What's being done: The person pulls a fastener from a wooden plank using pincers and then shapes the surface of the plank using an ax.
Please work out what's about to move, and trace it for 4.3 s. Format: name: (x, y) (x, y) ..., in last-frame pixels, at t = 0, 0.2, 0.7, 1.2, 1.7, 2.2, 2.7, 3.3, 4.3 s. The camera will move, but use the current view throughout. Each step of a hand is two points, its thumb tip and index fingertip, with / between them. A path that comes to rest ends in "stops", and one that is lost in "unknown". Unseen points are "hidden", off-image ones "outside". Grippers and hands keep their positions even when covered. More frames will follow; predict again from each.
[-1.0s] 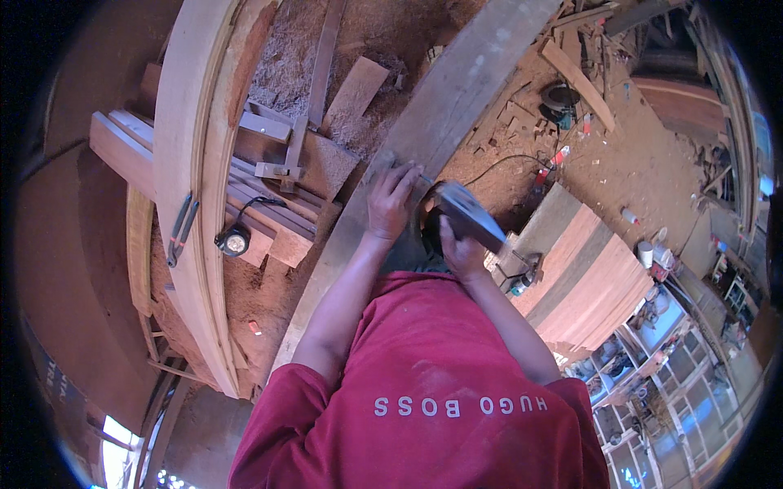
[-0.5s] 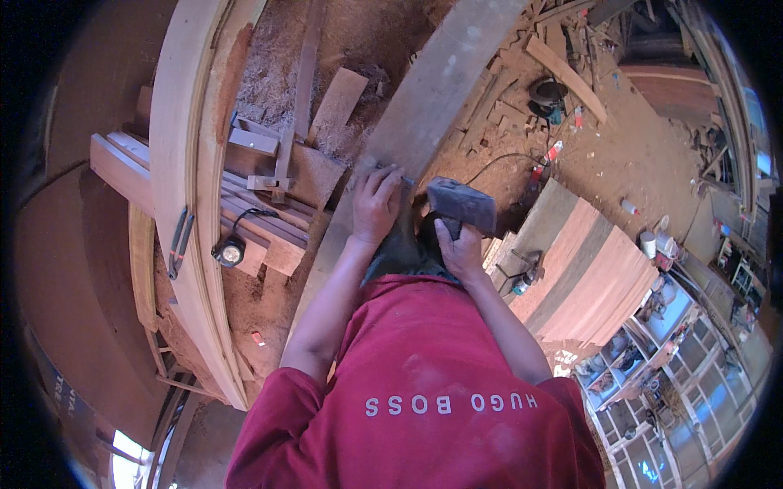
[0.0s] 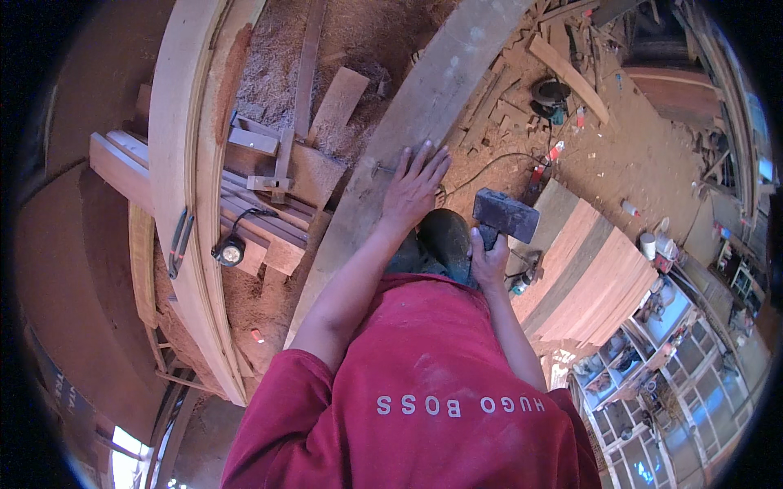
small ax with steel head and dark handle: (502, 220) (495, 215) (490, 156) (437, 153) (422, 157) (446, 155) (416, 168) stops
left hand: (433, 184)/(447, 157) (433, 182)/(447, 158) (406, 215)/(416, 191) (402, 222)/(413, 205) (392, 226)/(387, 214) (306, 182)/(302, 174) (291, 180)/(293, 165) (295, 193)/(295, 178) (297, 177)/(296, 157)
right hand: (473, 230)/(479, 229) (467, 231)/(477, 226) (487, 183)/(490, 180) (444, 173)/(455, 170) (432, 178)/(444, 150) (445, 178)/(460, 168) (430, 182)/(435, 152) (428, 182)/(443, 157) (425, 183)/(439, 158)

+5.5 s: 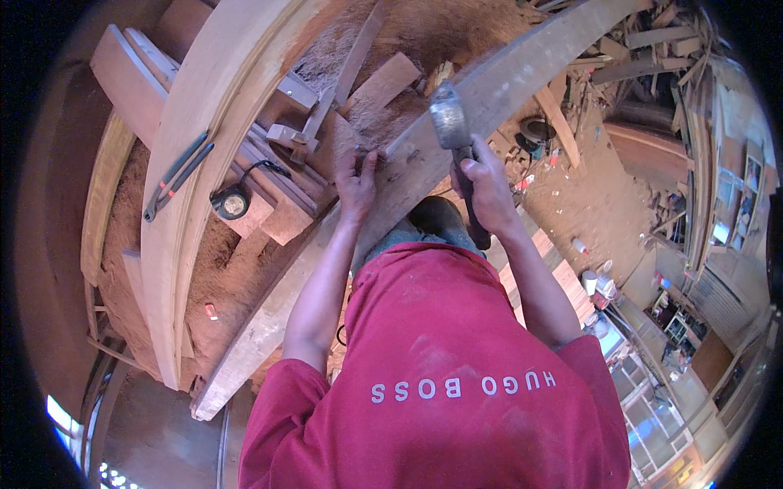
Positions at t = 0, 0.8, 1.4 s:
small ax with steel head and dark handle: (456, 137) (385, 155) (371, 147)
left hand: (372, 153)/(373, 154) (384, 167)/(382, 159) (383, 163)/(377, 157)
right hand: (461, 164)/(455, 152) (416, 176)/(407, 145) (412, 166)/(407, 142)

